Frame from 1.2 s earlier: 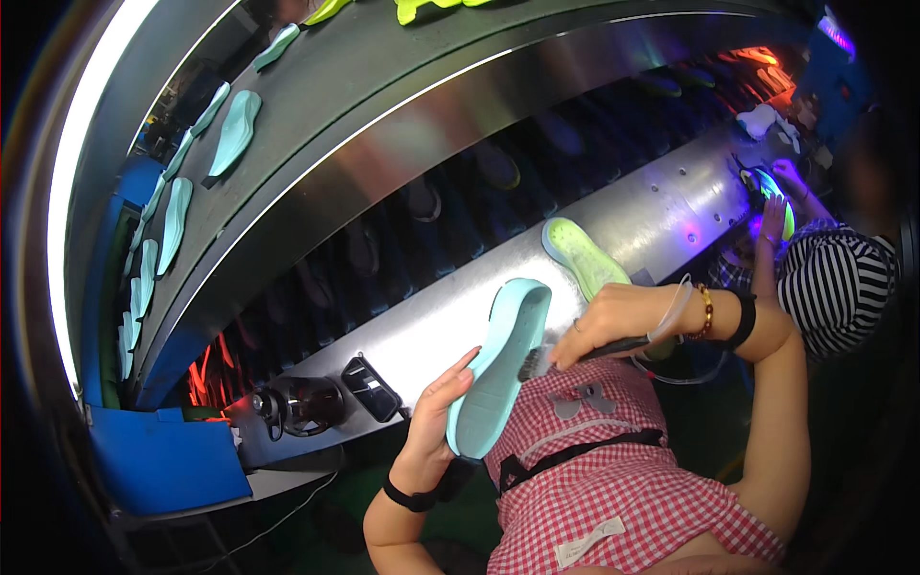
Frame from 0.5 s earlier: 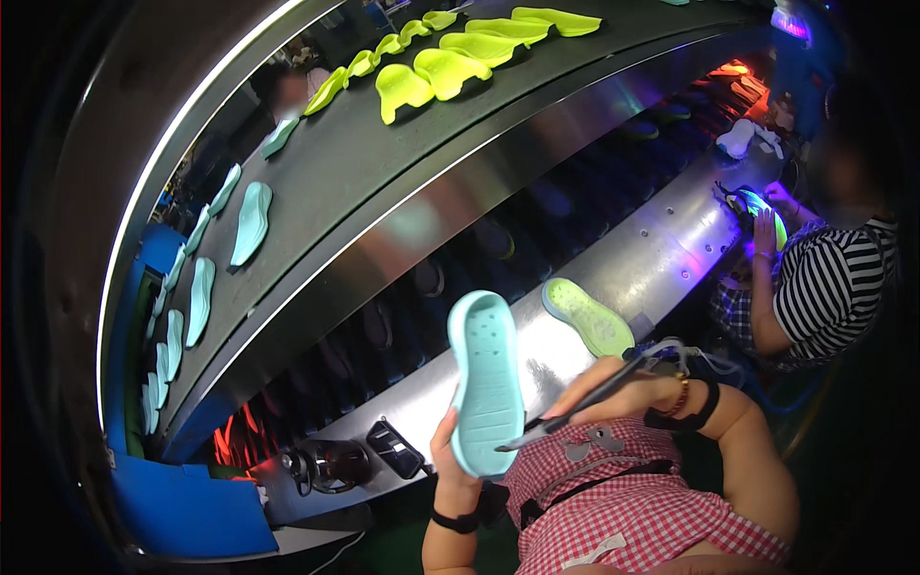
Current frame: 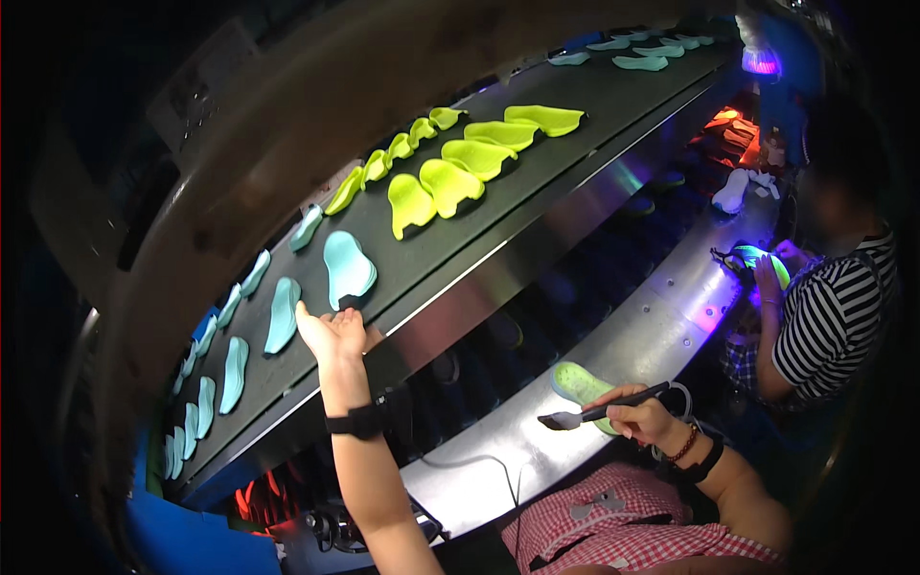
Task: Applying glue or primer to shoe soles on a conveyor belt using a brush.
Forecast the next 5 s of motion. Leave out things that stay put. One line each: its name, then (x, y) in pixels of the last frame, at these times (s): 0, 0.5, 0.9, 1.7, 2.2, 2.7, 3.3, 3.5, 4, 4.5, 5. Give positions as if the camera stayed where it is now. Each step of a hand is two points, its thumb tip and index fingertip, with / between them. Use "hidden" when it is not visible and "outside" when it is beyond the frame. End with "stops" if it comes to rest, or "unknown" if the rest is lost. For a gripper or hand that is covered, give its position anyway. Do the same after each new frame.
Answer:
neon yellow shoe sole: (410, 204) (409, 206) (411, 207) (470, 296) (394, 502) (524, 484) (502, 477) (504, 485) (514, 482) (480, 476) (467, 477)
black glue brush with tube: (604, 410) (602, 400) (611, 403) (612, 393) (595, 408) (534, 439) (534, 481) (557, 485) (537, 457) (559, 454) (578, 463)
left hand: (293, 299)/(330, 320) (408, 256)/(399, 233) (431, 235)/(435, 217) (469, 341)/(474, 320) (396, 522)/(401, 490) (464, 475)/(497, 449) (445, 483)/(474, 451) (441, 486)/(476, 452) (447, 481)/(478, 444) (414, 498)/(431, 450) (392, 502)/(435, 449)
right hand: (609, 411)/(597, 403) (606, 404)/(594, 398) (613, 403)/(600, 399) (607, 404)/(600, 390) (597, 414)/(589, 404) (528, 452)/(521, 445) (535, 490)/(524, 481) (555, 502)/(541, 495) (531, 476)/(520, 468) (550, 474)/(538, 466) (569, 483)/(555, 479)

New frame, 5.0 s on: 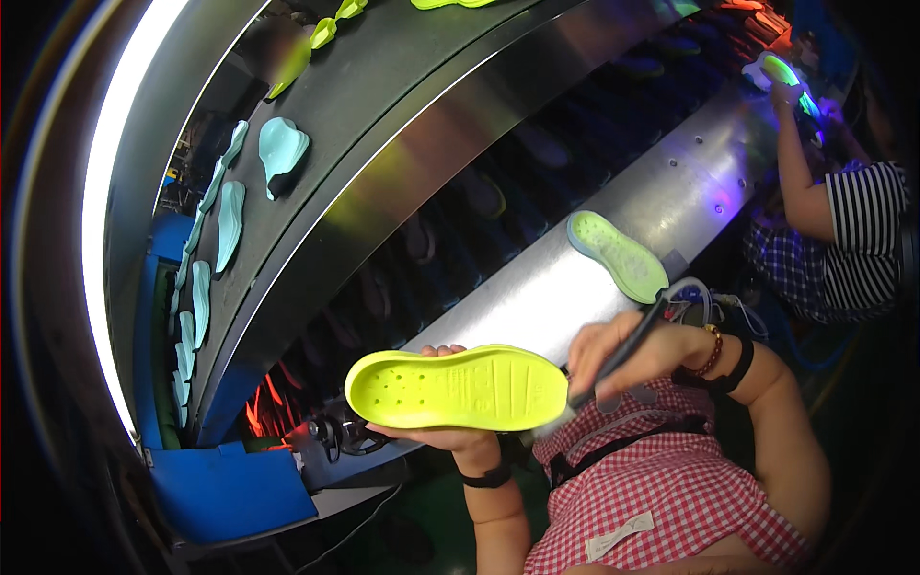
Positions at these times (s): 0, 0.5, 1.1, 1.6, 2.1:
neon yellow shoe sole: (457, 390) (457, 346) (458, 331) (469, 319) (576, 342)
black glue brush with tube: (607, 365) (589, 407) (595, 392) (599, 403) (622, 378)
left hand: (370, 428)/(412, 351) (439, 396)/(459, 341) (435, 383)/(466, 329) (441, 385)/(467, 334) (515, 361)/(553, 340)
right hand: (594, 394)/(576, 388) (573, 418)/(561, 404) (588, 420)/(567, 410) (590, 426)/(575, 417) (628, 389)/(603, 394)

